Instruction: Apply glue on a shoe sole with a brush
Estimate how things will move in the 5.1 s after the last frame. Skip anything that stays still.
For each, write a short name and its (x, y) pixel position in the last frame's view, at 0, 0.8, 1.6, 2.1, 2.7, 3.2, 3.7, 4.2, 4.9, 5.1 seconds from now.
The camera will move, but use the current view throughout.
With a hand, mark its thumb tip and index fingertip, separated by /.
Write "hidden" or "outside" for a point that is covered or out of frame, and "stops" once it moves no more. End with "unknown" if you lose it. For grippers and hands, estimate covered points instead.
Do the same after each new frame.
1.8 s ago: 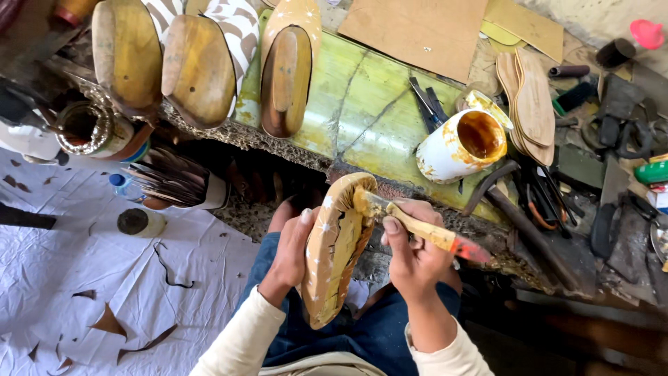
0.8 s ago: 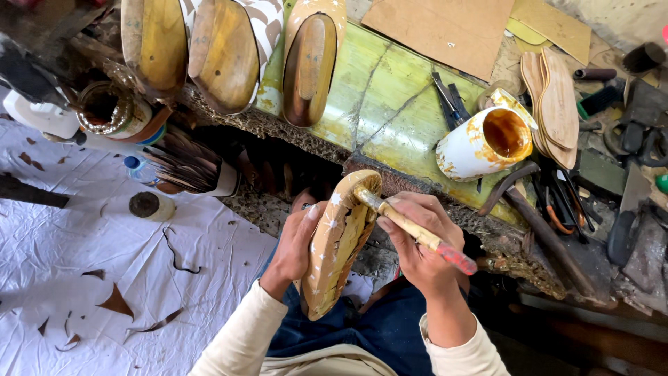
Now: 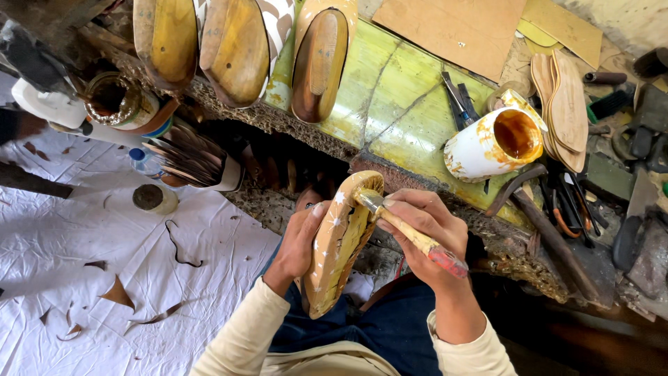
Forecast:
tan star-patterned shoe on a last: (341, 242) (340, 242) (338, 241) (336, 244) (334, 244) (321, 242) (323, 244) (335, 260) (363, 265) (362, 272)
wooden glue brush with red tip: (411, 232) (401, 240) (394, 245) (402, 221) (413, 208) (458, 225) (357, 258) (618, 144) (561, 231) (454, 243)
left hand: (321, 204)/(352, 201) (321, 203)/(350, 209) (317, 201)/(343, 213) (316, 207)/(331, 229) (319, 193)/(347, 222) (288, 202)/(327, 205) (298, 200)/(333, 206) (325, 202)/(345, 213) (349, 206)/(340, 239) (355, 212)/(355, 249)
right hand: (384, 216)/(389, 203) (387, 215)/(373, 207) (373, 232)/(360, 224) (369, 218)/(367, 215) (382, 204)/(386, 200) (438, 227)/(440, 219) (341, 266)/(342, 255) (566, 144)/(593, 136) (542, 243)/(527, 230) (423, 241)/(427, 232)

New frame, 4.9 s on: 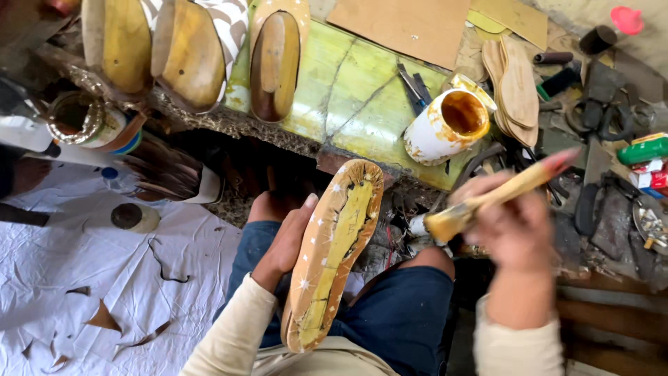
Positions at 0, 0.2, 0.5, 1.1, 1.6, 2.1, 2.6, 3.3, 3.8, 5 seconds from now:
tan star-patterned shoe on a last: (333, 254) (335, 262) (331, 264) (328, 268) (327, 268) (323, 268) (321, 268) (320, 267) (317, 270) (348, 245)
wooden glue brush with red tip: (501, 194) (413, 220) (408, 236) (414, 222) (413, 225) (402, 237) (389, 245) (355, 284) (406, 222) (414, 203)
left hand: (315, 198)/(309, 231) (323, 204)/(327, 240) (321, 209)/(321, 245) (325, 211)/(321, 246) (322, 210)/(319, 247) (320, 212)/(320, 250) (317, 210)/(318, 250) (315, 212)/(318, 250) (314, 202)/(325, 245) (339, 172)/(348, 213)
right hand: (485, 207)/(473, 197) (384, 222)/(387, 212) (372, 230)/(376, 223) (382, 217)/(391, 205) (383, 219)/(388, 207) (371, 234)/(371, 226) (357, 240)/(361, 227) (336, 270)/(337, 272) (379, 217)/(384, 212) (383, 202)/(388, 187)

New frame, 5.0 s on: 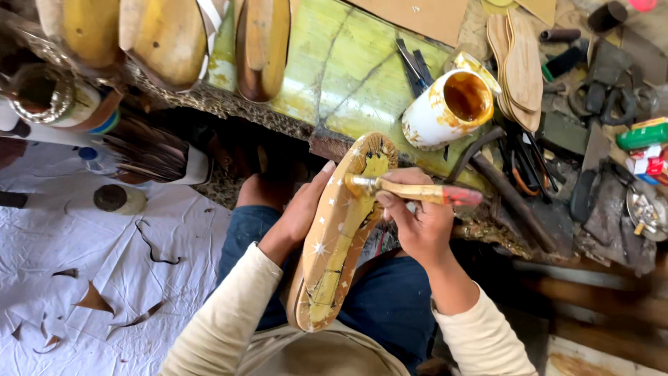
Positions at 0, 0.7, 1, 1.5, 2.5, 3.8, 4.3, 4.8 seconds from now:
tan star-patterned shoe on a last: (343, 232) (332, 238) (328, 238) (326, 240) (317, 237) (299, 253) (312, 255) (300, 252)
wooden glue brush with red tip: (413, 191) (384, 228) (385, 227) (381, 211) (368, 220) (487, 70) (453, 202) (338, 276)
left hand: (334, 155)/(343, 198) (329, 174)/(340, 213) (323, 176)/(337, 214) (319, 178)/(333, 218) (307, 178)/(323, 216) (288, 215)/(322, 221) (284, 218)/(319, 231) (280, 209)/(309, 231)
right hand: (381, 190)/(386, 174) (354, 226)/(351, 214) (359, 232)/(355, 226) (356, 213)/(354, 195) (337, 224)/(339, 208) (463, 82)/(478, 97) (454, 208)/(422, 214) (316, 276)/(312, 267)

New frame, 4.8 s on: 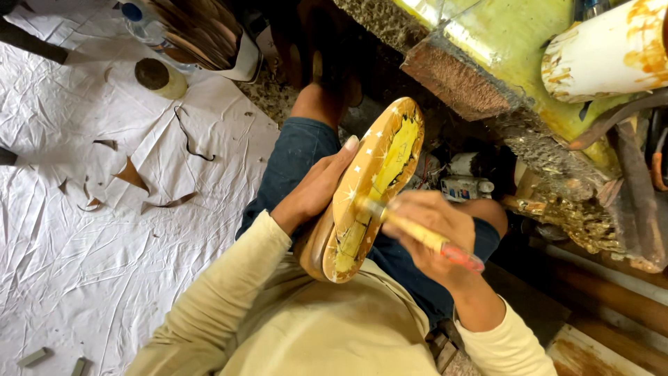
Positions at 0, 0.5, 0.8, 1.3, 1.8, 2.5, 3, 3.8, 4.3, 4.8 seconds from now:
tan star-patterned shoe on a last: (367, 190) (370, 188) (371, 187) (370, 187) (371, 184) (369, 180) (368, 179) (367, 175) (368, 177) (374, 175)
wooden glue brush with red tip: (417, 231) (422, 225) (413, 254) (432, 208) (414, 235) (407, 253) (400, 255) (395, 242) (460, 172) (422, 178)
left hand: (362, 134)/(377, 167) (365, 132)/(382, 165) (367, 132)/(382, 165) (368, 132)/(382, 161) (365, 129)/(377, 157) (366, 128)/(378, 158) (367, 127)/(375, 159) (360, 122)/(368, 157) (367, 128)/(380, 154) (380, 122)/(392, 147)
right hand: (389, 224)/(388, 213) (391, 222)/(388, 208) (373, 250)/(375, 240) (395, 201)/(401, 187) (382, 230)/(382, 216) (374, 246)/(370, 233) (371, 246)/(366, 237) (367, 240)/(367, 225) (434, 168)/(427, 172) (396, 187)/(393, 184)

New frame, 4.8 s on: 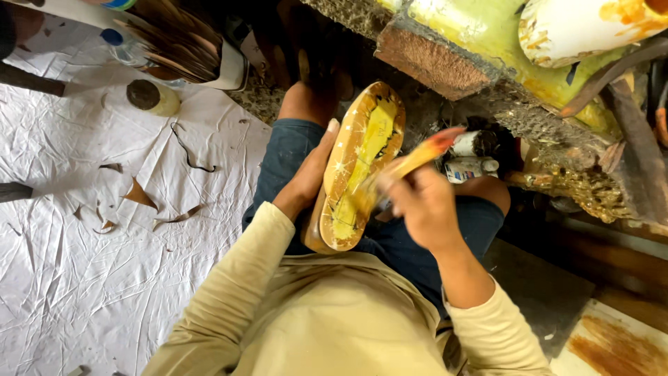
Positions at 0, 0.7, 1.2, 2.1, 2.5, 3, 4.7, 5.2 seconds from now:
tan star-patterned shoe on a last: (359, 167) (354, 169) (354, 172) (354, 179) (351, 182) (316, 179) (318, 177) (324, 182)
wooden glue brush with red tip: (409, 165) (387, 229) (397, 228) (389, 259) (407, 218) (397, 147) hidden (355, 194)
left hand: (355, 113)/(376, 136) (351, 111)/(363, 131) (354, 116)/(366, 137) (360, 124)/(373, 157) (360, 124)/(371, 158) (294, 126)/(330, 152) (235, 156)/(259, 162) (257, 158)/(276, 167)
right hand: (383, 177)/(381, 174) (354, 219)/(357, 203) (372, 234)/(359, 226) (361, 259)/(351, 254) (372, 228)/(366, 211) (368, 152)/(369, 146) unknown

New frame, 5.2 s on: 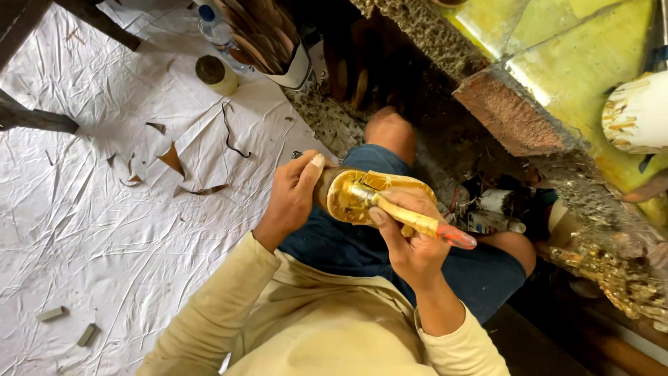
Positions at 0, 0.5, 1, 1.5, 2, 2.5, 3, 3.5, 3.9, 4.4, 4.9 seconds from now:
tan star-patterned shoe on a last: (376, 198) (375, 200) (372, 198) (371, 199) (373, 196) (368, 189) (367, 188) (366, 188) (357, 191) (337, 193) (316, 189)
wooden glue brush with red tip: (412, 217) (398, 236) (399, 221) (399, 212) (393, 218) (390, 207) (393, 208) (407, 209) (396, 178) (488, 229) (366, 195)
left hand: (321, 159)/(334, 172) (320, 157)/(336, 170) (319, 152)/(335, 166) (319, 149)/(334, 167) (319, 138)/(330, 157) (319, 128)/(329, 151) (321, 126)/(330, 148) (313, 133)/(324, 152) (300, 148)/(320, 167) (273, 171)/(287, 177) (262, 185)/(277, 190)
right hand: (372, 210)/(388, 194) (371, 215)/(366, 204) (371, 212)/(364, 200) (370, 210)/(363, 195) (376, 223)/(363, 205) (378, 202)/(362, 196) (376, 206)/(363, 198) (386, 204)/(381, 200) (379, 186)/(393, 186) (466, 220)/(466, 216) (364, 197)/(363, 194)

